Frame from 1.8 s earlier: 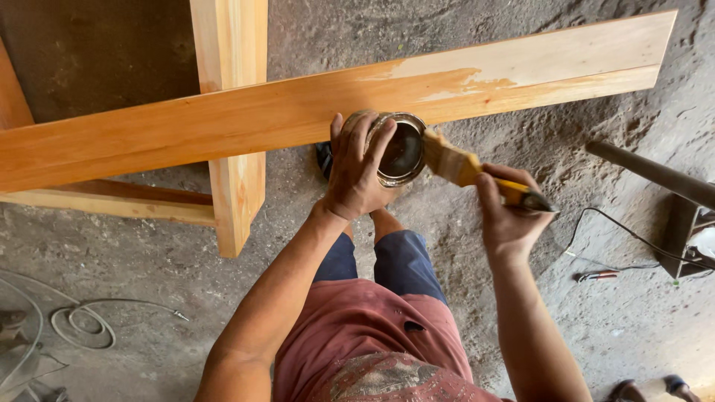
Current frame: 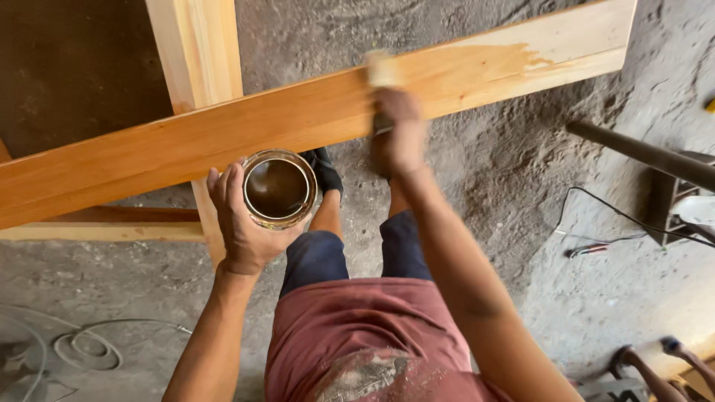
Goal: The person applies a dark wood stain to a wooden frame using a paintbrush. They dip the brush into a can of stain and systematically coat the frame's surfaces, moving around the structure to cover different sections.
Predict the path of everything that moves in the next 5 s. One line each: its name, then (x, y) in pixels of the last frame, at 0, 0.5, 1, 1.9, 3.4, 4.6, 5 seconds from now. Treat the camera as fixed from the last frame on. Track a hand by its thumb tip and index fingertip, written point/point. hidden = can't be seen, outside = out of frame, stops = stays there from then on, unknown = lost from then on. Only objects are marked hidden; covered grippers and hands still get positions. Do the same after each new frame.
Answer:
open can of wood stain: (277, 189) (409, 164) (452, 145) (446, 123) (424, 172) (349, 303) (385, 300)
yellow-handled paintbrush: (382, 95) (575, 60) (630, 42) (547, 115) (680, 36) (551, 107) (577, 98)
left hand: (309, 210)/(237, 172) (422, 191)/(388, 134) (461, 175)/(441, 112) (453, 158)/(437, 81) (439, 192)/(402, 148) (375, 300)/(325, 309) (409, 293)/(358, 307)
right hand: (403, 103)/(404, 90) (572, 57)/(558, 55) (633, 40)/(626, 41) (553, 118)/(542, 124) (670, 30)/(675, 19) (552, 126)/(553, 124) (574, 114)/(562, 109)

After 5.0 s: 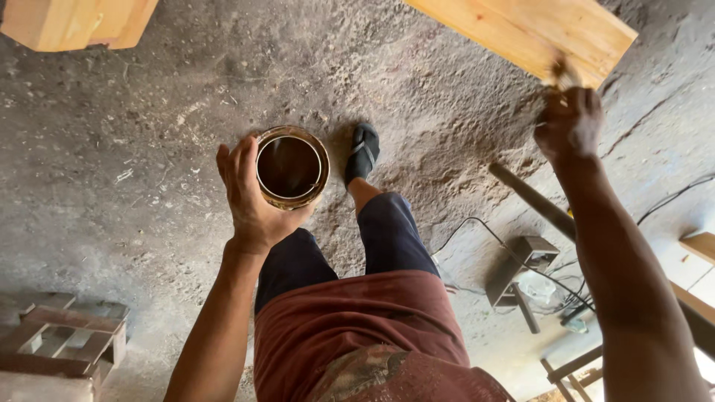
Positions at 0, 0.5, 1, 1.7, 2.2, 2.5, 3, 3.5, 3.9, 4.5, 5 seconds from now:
open can of wood stain: (288, 168) (313, 147) (302, 118) outside (156, 40) (102, 106) outside outside outside outside (246, 327)
yellow-handled paintbrush: (564, 85) (548, 68) (452, 25) outside outside outside (444, 29) (521, 145) (462, 109) (533, 126) (577, 159)
long wooden plank with angled end: (514, 25) (514, 25) (514, 25) (514, 25) outside outside outside outside outside stops
left hand: (318, 186)/(251, 143) (342, 166)/(274, 121) (336, 148)/(252, 93) (259, 47)/outside (230, 68)/(46, 10) (181, 123)/outside (87, 226)/outside (32, 304)/outside (51, 333)/outside unknown
right hand: (551, 102)/(547, 91) (560, 77)/(549, 64) (451, 39)/(450, 27) outside outside (387, 4)/outside (371, 35)/(396, 5) (487, 133)/(515, 110) (455, 125)/(464, 115) (531, 120)/(518, 122) (581, 165)/(576, 161)

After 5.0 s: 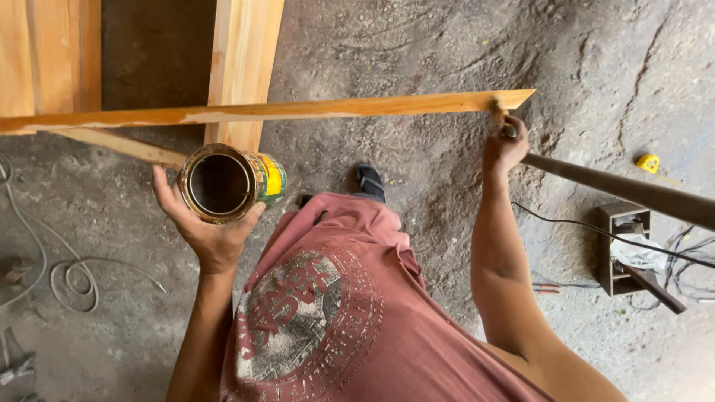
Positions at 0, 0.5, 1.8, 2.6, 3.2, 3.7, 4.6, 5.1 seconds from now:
open can of wood stain: (229, 182) (235, 179) (207, 214) (230, 349) (131, 294) (110, 265) (116, 292) (123, 286)
yellow-handled paintbrush: (502, 118) (532, 118) (392, 191) outside (390, 163) (330, 150) (384, 135) (343, 144)
left hand: (257, 204)/(156, 177) (264, 202)/(164, 169) (239, 235)/(161, 203) (256, 344)/(185, 353) (175, 299)/(62, 297) (146, 276)/(32, 276) (167, 290)/(54, 304) (167, 282)/(54, 296)
right hand: (505, 120)/(504, 120) (529, 115)/(526, 118) (387, 202)/(395, 191) outside (390, 176)/(393, 171) (338, 159)/(335, 156) (385, 132)/(384, 135) (337, 138)/(335, 142)

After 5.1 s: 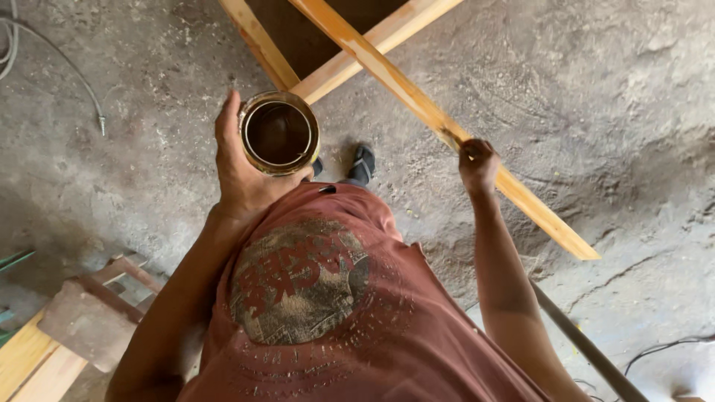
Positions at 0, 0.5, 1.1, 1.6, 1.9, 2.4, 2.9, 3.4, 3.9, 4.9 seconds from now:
open can of wood stain: (279, 133) (246, 117) (168, 81) (162, 101) (161, 104) (165, 95) (169, 102) (145, 106) (128, 134) outside
yellow-handled paintbrush: (459, 145) (413, 100) (348, 26) (365, 50) (417, 85) (390, 82) (410, 116) (317, 35) (316, 14) outside
left hand: (307, 158)/(222, 91) (284, 148)/(192, 79) (218, 112)/(99, 63) (217, 113)/(88, 95) (224, 115)/(81, 98) (220, 109)/(91, 93) (224, 118)/(91, 93) (214, 114)/(58, 98) (183, 141)/(54, 136) outside
right hand: (458, 137)/(455, 139) (420, 96)/(421, 97) (355, 32)/(353, 32) (377, 53)/(368, 54) (429, 99)/(415, 95) (397, 104)/(394, 103) (401, 120)/(404, 123) (311, 72)/(313, 62) (318, 21)/(315, 16) outside

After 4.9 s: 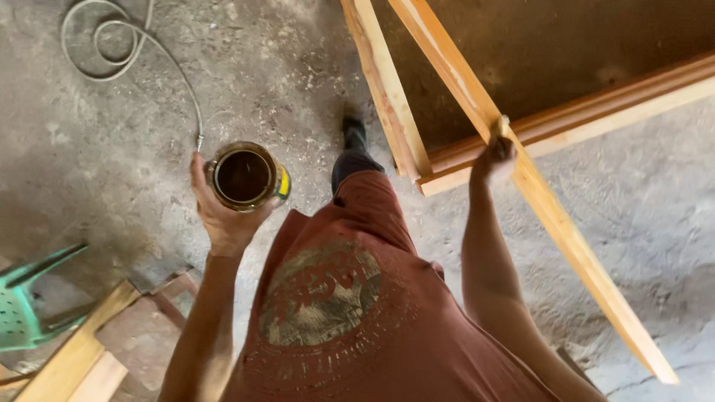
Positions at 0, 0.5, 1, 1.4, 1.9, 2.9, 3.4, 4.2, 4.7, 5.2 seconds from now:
open can of wood stain: (248, 178) (201, 27) outside outside outside outside outside outside outside outside
yellow-handled paintbrush: (502, 136) (458, 89) (451, 84) (432, 37) outside (422, 16) (420, 26) (463, 96) (374, 67) outside
left hand: (277, 199)/(194, 158) (234, 69)/outside outside outside outside outside outside outside outside (143, 28)/outside
right hand: (494, 137)/(497, 140) (459, 98)/(461, 95) (442, 93)/(440, 84) (433, 37)/(434, 35) outside (419, 14)/(420, 20) (420, 38)/(422, 37) (465, 97)/(465, 93) (372, 71)/(382, 66) outside

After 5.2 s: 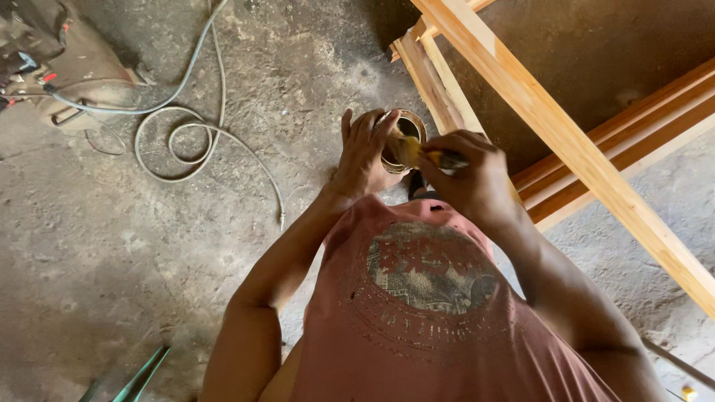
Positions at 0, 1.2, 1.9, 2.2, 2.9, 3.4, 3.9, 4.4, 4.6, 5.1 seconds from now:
open can of wood stain: (400, 141) outside outside outside outside outside outside outside outside outside
yellow-handled paintbrush: (422, 153) (490, 21) (471, 31) (464, 18) outside (490, 37) outside outside outside outside
left hand: (407, 170)/(392, 110) outside outside outside outside outside outside outside outside outside
right hand: (424, 161)/(430, 147) (497, 27)/(498, 22) (471, 36)/(472, 28) (471, 24)/(470, 19) outside (487, 36)/(487, 36) outside outside outside outside

